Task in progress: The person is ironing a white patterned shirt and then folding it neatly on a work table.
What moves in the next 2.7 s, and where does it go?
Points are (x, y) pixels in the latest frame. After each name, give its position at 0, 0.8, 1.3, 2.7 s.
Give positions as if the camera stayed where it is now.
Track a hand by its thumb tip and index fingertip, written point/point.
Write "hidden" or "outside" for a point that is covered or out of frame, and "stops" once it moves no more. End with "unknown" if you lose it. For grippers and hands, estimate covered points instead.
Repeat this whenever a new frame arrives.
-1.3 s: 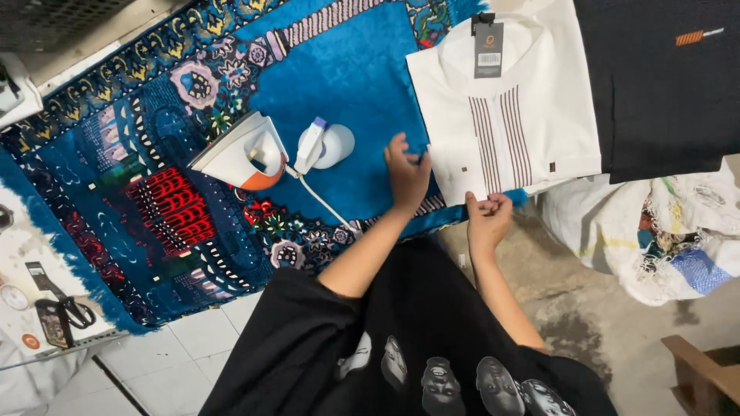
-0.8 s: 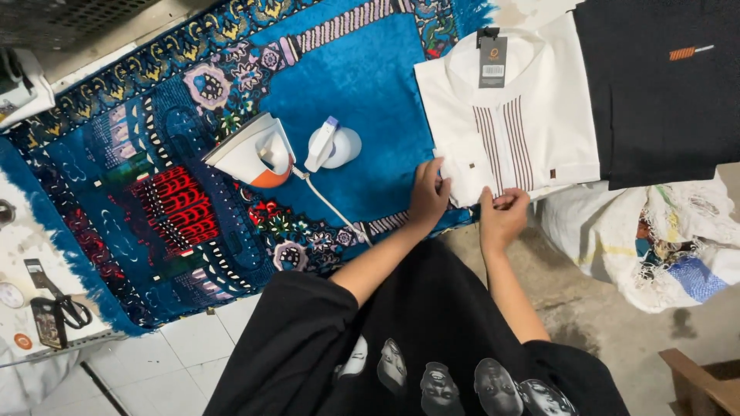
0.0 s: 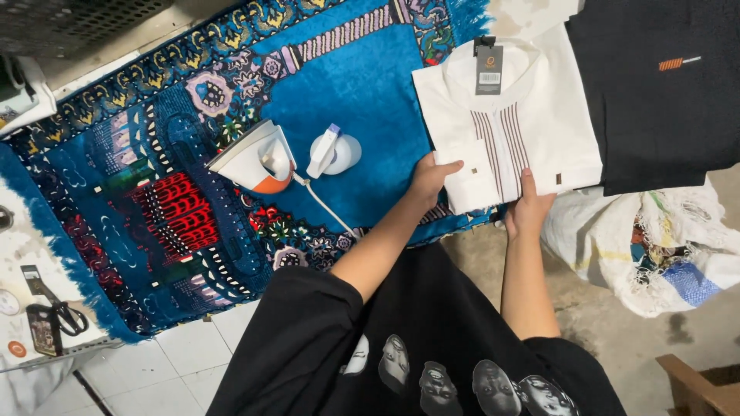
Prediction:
folded white shirt with striped placket: (506, 118) (472, 123) stops
left hand: (467, 161)/(455, 152) (465, 181)/(459, 148) (457, 186)/(449, 150) (417, 138)/(402, 111)
right hand: (526, 165)/(549, 162) (495, 178)/(515, 153) (518, 109)/(490, 118) (446, 199)/(455, 172)

